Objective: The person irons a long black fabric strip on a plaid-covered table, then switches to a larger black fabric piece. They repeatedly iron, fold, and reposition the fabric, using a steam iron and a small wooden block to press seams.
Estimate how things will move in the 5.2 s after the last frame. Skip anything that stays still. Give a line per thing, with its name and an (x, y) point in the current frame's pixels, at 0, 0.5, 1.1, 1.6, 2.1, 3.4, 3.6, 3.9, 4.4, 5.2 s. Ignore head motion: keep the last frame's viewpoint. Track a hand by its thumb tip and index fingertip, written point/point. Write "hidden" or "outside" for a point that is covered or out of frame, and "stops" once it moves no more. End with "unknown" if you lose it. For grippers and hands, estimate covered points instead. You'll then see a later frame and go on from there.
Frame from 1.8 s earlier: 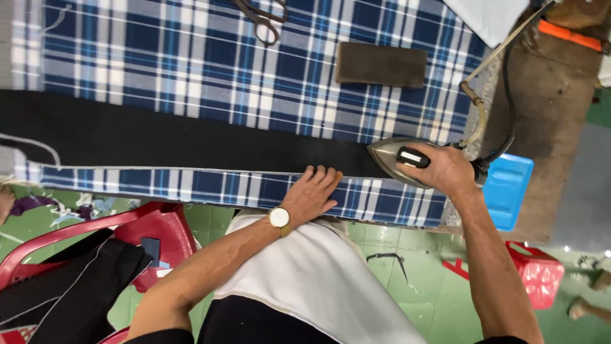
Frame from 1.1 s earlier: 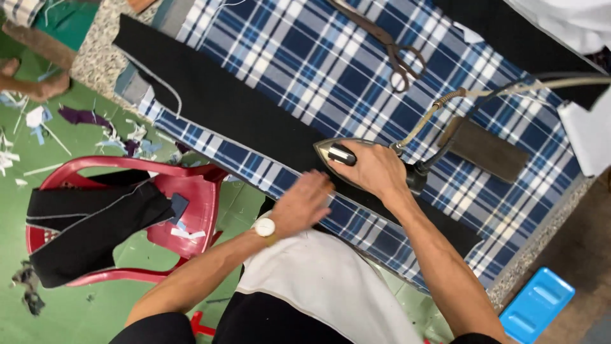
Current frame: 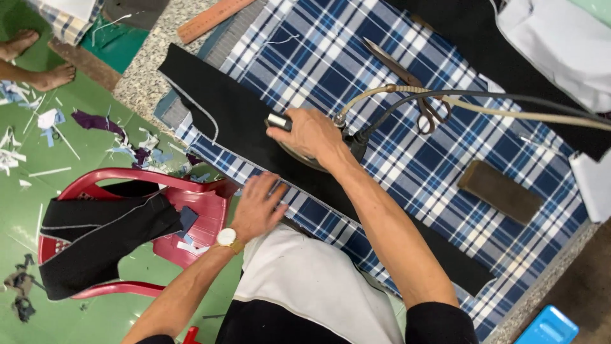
steam iron: (310, 141) (403, 214) (548, 307) (541, 305) (496, 263) (535, 293) (542, 297) (550, 305) (567, 327) outside
dark wooden pressing block: (500, 191) (500, 191) (506, 194) (453, 221) (358, 182) (321, 155) (321, 156) (335, 167) (441, 242) (473, 263)
left hand: (285, 204)/(284, 185) (320, 153)/(321, 139) (477, 206)/(498, 182) (434, 227)/(451, 211) (335, 188)/(358, 172) (299, 165)/(323, 132) (301, 166)/(324, 133) (313, 180)/(338, 147) (423, 252)/(453, 228) (457, 274)/(490, 251)
right hand: (270, 131)/(288, 123) (358, 210)/(368, 209) (509, 287)/(513, 300) (506, 287)/(508, 295) (443, 249)/(446, 243) (489, 277)/(488, 264) (497, 282)/(496, 269) (503, 282)/(500, 275) (536, 292)/(535, 304) outside

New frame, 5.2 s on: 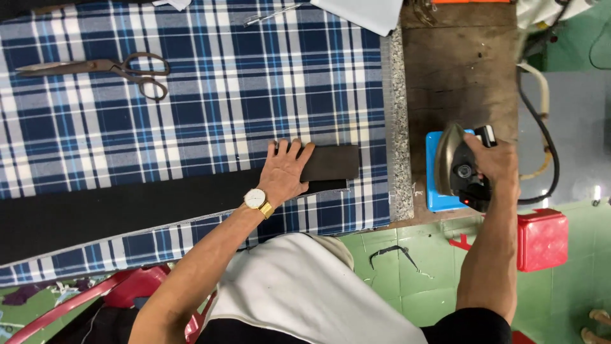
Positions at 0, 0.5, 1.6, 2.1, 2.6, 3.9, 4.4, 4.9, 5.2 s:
dark wooden pressing block: (323, 162) (307, 108) (306, 112) (306, 112) (306, 112) (310, 107) (317, 93) stops
long black fabric strip: (148, 205) (148, 205) (193, 212) (219, 210) (159, 157) outside stops
wide black fabric panel: (95, 327) (95, 327) (95, 327) (95, 327) (95, 327) (95, 327) (95, 327) outside outside
left hand: (308, 186)/(310, 145) (293, 143)/(294, 124) (134, 262)/(152, 241) outside outside (71, 225)/(44, 222) (40, 271)/(30, 254) outside outside
right hand: (466, 137)/(475, 159) (477, 136)/(486, 139) (330, 243)/(342, 234) (387, 208)/(396, 214) (370, 145)/(371, 145) (250, 137)/(277, 98) (190, 213)/(185, 202) (166, 303)/(159, 303) (158, 309)/(155, 305)

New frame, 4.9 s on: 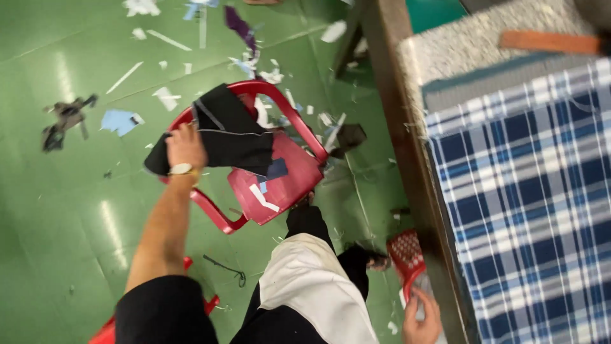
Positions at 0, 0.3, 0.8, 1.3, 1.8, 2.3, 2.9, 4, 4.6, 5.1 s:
wide black fabric panel: (218, 139) (215, 138) (214, 133) (233, 154) (453, 337) outside (533, 279) (486, 242) (485, 235) (485, 235)
left hand: (194, 141)/(193, 123) (189, 139)/(189, 137) (183, 146)/(182, 143) (308, 233)/(311, 229) outside (515, 319)/(506, 303) outside (542, 248)/(559, 223) (543, 238)/(565, 216) (541, 238)/(561, 214)
right hand: (415, 297)/(414, 290) (418, 299)/(414, 289) (399, 301)/(394, 293) (388, 280)/(392, 255) outside outside outside outside outside outside

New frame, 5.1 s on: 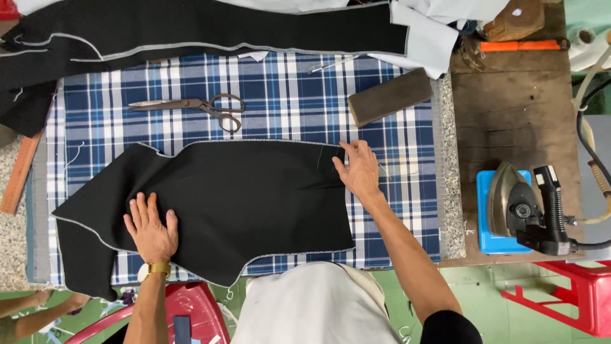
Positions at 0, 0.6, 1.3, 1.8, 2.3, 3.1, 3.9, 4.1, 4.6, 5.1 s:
large tailor's scissors: (196, 104) (188, 106) (301, 141) (362, 216) (362, 203) (295, 98) stops
wide black fabric panel: (224, 205) (224, 205) (224, 205) (224, 205) (224, 205) (224, 205) (197, 200) (243, 221) (312, 274) (303, 252)
left hand: (172, 212)/(153, 193) (169, 213)/(148, 196) (169, 212)/(148, 195) (167, 214)/(150, 197) (167, 214)/(151, 197) (170, 211)/(150, 195) (263, 197)/(253, 176) (330, 246)/(347, 222) (294, 297)/(301, 299) (237, 318)/(221, 330)
right hand: (336, 159)/(341, 146) (232, 132)/(219, 122) (311, 176)/(311, 151) (366, 240)/(368, 258) (354, 227)/(368, 214) (322, 116)/(315, 108) (293, 228)/(286, 228) (347, 245)/(296, 205) (325, 265)/(314, 245) (369, 277)/(369, 248)

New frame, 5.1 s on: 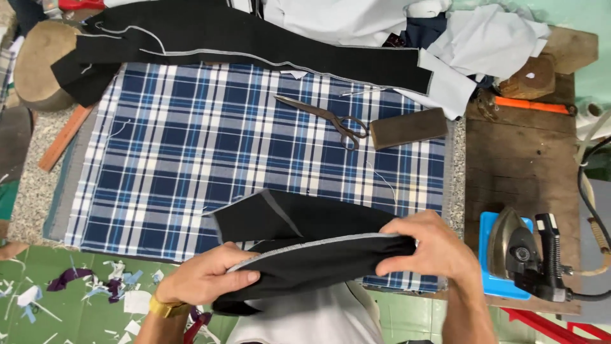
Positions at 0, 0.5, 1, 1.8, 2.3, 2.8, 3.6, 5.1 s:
large tailor's scissors: (327, 116) (327, 116) (327, 116) (327, 116) (327, 116) (328, 113) (292, 132) (395, 205)
wide black fabric panel: (310, 250) (289, 217) (268, 171) (253, 195) (253, 195) (253, 195) (228, 217) (217, 180)
left hand: (257, 274)/(239, 285) (154, 206)/(185, 174) (62, 208)/(74, 179) (210, 184)/(196, 168) (206, 183)/(191, 166) (205, 184)/(189, 167) (223, 207)/(210, 190) (147, 144)/(135, 129)
right hand: (376, 270)/(379, 245) (434, 200)/(423, 187) (405, 213)/(388, 194) (378, 144)/(388, 123) (338, 149)/(337, 137) (342, 138)/(341, 129) (291, 151)/(298, 141) (394, 240)/(395, 224)

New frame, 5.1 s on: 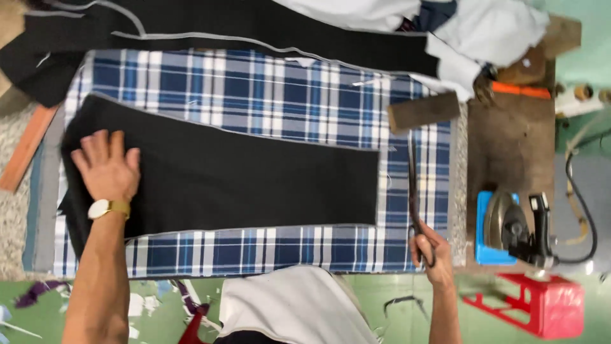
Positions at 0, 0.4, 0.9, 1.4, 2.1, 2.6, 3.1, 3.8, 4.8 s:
large tailor's scissors: (414, 199) (405, 229) (398, 197) (416, 214) (350, 271) (380, 247) (293, 108) (285, 98) (285, 98)
wide black fabric panel: (215, 180) (206, 177) (206, 177) (206, 177) (206, 177) (206, 177) (206, 177) (206, 177) (248, 197)
left hand: (136, 151)/(118, 134) (240, 177)/(226, 159) (248, 181)/(233, 163) (252, 181)/(236, 162) (249, 179)/(234, 160) (246, 181)/(232, 160) (245, 183)/(230, 163) (248, 181)/(236, 161) (104, 189)/(85, 182)
right hand: (416, 234)/(411, 216) (407, 251)/(402, 243) (392, 221)/(403, 215) (403, 230)/(403, 228) (334, 290)/(337, 282) (363, 260)/(380, 249) (320, 129)/(307, 113) (363, 200)/(372, 202) (428, 216)/(442, 214)

